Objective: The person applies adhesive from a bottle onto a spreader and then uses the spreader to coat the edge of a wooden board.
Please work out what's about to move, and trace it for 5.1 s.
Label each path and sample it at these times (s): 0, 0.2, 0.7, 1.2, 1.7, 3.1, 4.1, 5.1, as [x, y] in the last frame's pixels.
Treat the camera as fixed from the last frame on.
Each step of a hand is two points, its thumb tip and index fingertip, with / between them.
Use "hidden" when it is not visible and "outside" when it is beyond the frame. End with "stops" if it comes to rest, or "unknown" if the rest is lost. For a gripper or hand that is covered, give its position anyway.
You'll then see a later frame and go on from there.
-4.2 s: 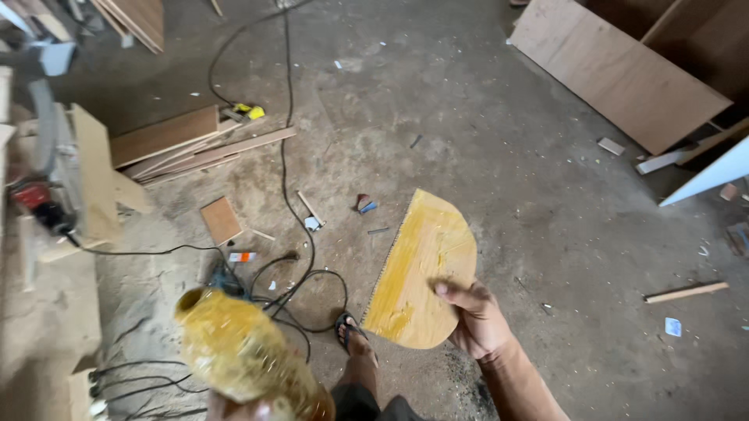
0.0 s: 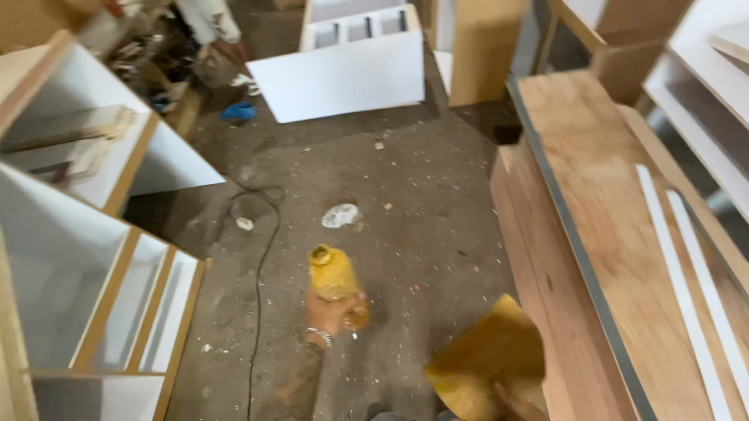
yellow plastic glue bottle: [337, 284] [390, 223] [440, 53] outside outside outside outside outside
notched wooden glue spreader: hidden [521, 256] [533, 164] [596, 117] [612, 79] [601, 20] [596, 34] [554, 26]
left hand: [368, 299]/[338, 281] [414, 234]/[386, 219] [451, 73]/[439, 49] [538, 33]/[584, 14] [583, 5]/outside outside outside outside

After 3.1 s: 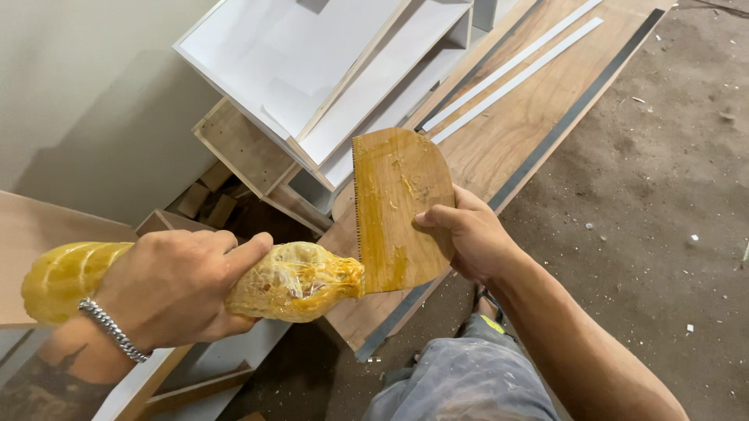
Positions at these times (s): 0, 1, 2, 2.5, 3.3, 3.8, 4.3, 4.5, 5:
yellow plastic glue bottle: [199, 281] [226, 252] [290, 209] [359, 226] [389, 198] [392, 204] stops
notched wooden glue spreader: [401, 210] [427, 202] [468, 253] [532, 257] [568, 213] [574, 204] [463, 267] [452, 281] [412, 341]
left hand: [258, 321]/[257, 247] [283, 297]/[286, 226] [334, 241]/[313, 181] [387, 255]/[359, 204] [417, 206]/[376, 194] [384, 278]/[364, 265] [374, 359]/[370, 364] [377, 355]/[375, 363] [380, 360]/[383, 368]
right hand: [419, 218]/[420, 201] [445, 214]/[441, 196] [497, 248]/[475, 224] [564, 249]/[529, 211] [603, 221]/[560, 208] [588, 241]/[600, 239] [469, 300]/[468, 292] [456, 317]/[461, 307] [434, 346]/[407, 335]

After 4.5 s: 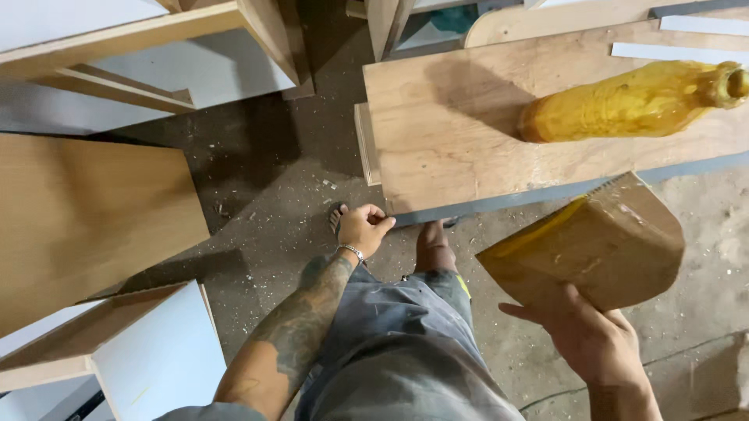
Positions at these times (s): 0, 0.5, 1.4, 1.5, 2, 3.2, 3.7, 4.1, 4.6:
notched wooden glue spreader: [585, 249] [461, 247] [463, 231] [463, 232] [468, 235] [470, 234] [475, 257] [441, 251] [474, 240]
right hand: [569, 289]/[556, 269] [479, 267]/[461, 241] [481, 255]/[461, 224] [481, 257]/[460, 225] [489, 261]/[463, 228] [493, 261]/[468, 229] [496, 279]/[470, 247] [462, 278]/[442, 244] [493, 264]/[474, 232]

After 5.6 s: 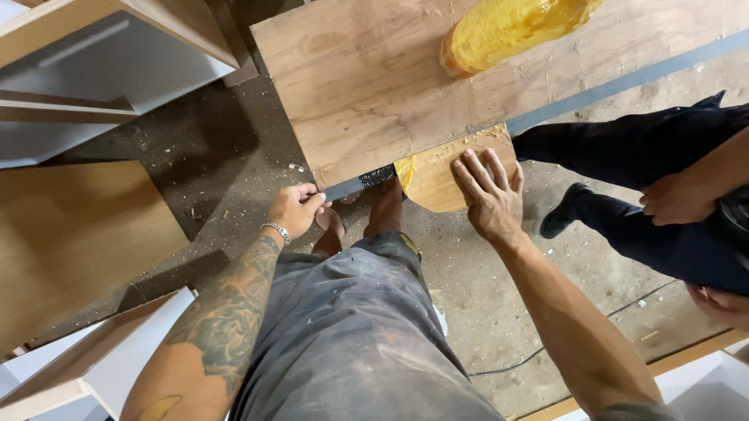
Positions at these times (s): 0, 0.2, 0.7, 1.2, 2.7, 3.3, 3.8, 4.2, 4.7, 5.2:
notched wooden glue spreader: [456, 168] [455, 169] [460, 168] [493, 202] [531, 149] [574, 149] [573, 124] [584, 134] [583, 135] [632, 112]
left hand: [326, 198]/[321, 193] [326, 198]/[321, 195] [325, 198]/[321, 198] [325, 195]/[324, 198] [317, 201]/[311, 201] [315, 206]/[309, 205] [311, 210]/[304, 207] [311, 208]/[305, 204] [311, 210]/[305, 204] [304, 210]/[297, 208]
right hand: [474, 187]/[454, 164] [478, 192]/[454, 163] [488, 198]/[459, 163] [521, 215]/[494, 192] [550, 167]/[529, 142] [594, 172]/[575, 144] [584, 140]/[572, 119] [595, 147]/[583, 126] [610, 155]/[580, 131] [643, 122]/[634, 104]

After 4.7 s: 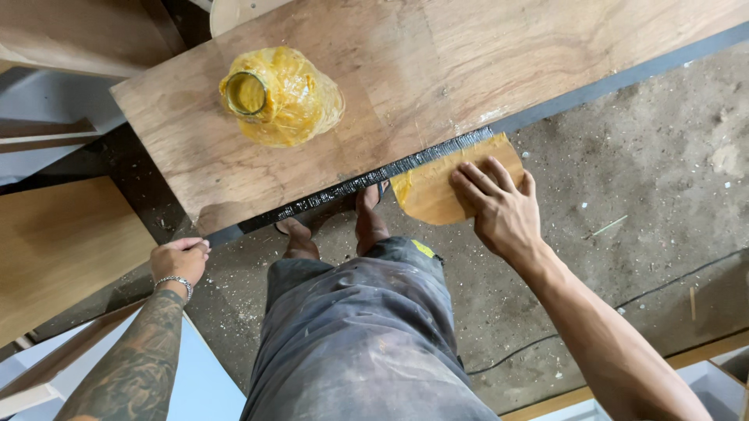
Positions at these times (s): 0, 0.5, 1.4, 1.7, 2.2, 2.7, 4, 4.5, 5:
notched wooden glue spreader: [458, 180] [507, 156] [502, 149] [510, 173] [476, 161] [477, 166] [513, 195] [701, 197] outside
left hand: [209, 249]/[205, 242] [204, 248]/[201, 244] [204, 248]/[201, 244] [207, 249]/[203, 244] [204, 248]/[200, 245] [207, 249]/[203, 245] [206, 246]/[204, 242] [192, 252]/[182, 254] [464, 163]/[460, 146]
right hand: [484, 202]/[454, 176] [519, 167]/[508, 148] [513, 168]/[499, 143] [530, 184]/[501, 160] [499, 174]/[478, 153] [493, 186]/[479, 159] [542, 211]/[512, 184] [676, 238]/[678, 225] outside

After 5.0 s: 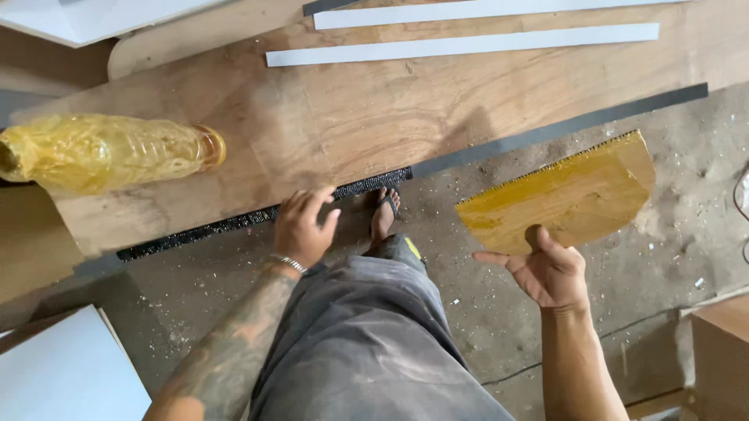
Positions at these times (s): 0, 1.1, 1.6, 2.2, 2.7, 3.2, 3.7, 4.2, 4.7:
notched wooden glue spreader: [559, 196] [430, 189] [431, 195] [434, 185] [432, 203] [416, 193] [414, 192] [426, 223] [481, 225]
left hand: [335, 210]/[329, 195] [339, 202]/[341, 159] [348, 197]/[350, 154] [348, 196]/[349, 153] [349, 197]/[353, 157] [335, 202]/[338, 159] [334, 200]/[339, 160] [334, 199]/[337, 158] [298, 203]/[229, 191]
right hand: [549, 232]/[545, 242] [449, 213]/[428, 181] [448, 213]/[428, 188] [444, 196]/[432, 176] [455, 227]/[433, 193] [437, 211]/[415, 184] [429, 205]/[412, 182] [446, 240]/[423, 214] [476, 252]/[475, 241]

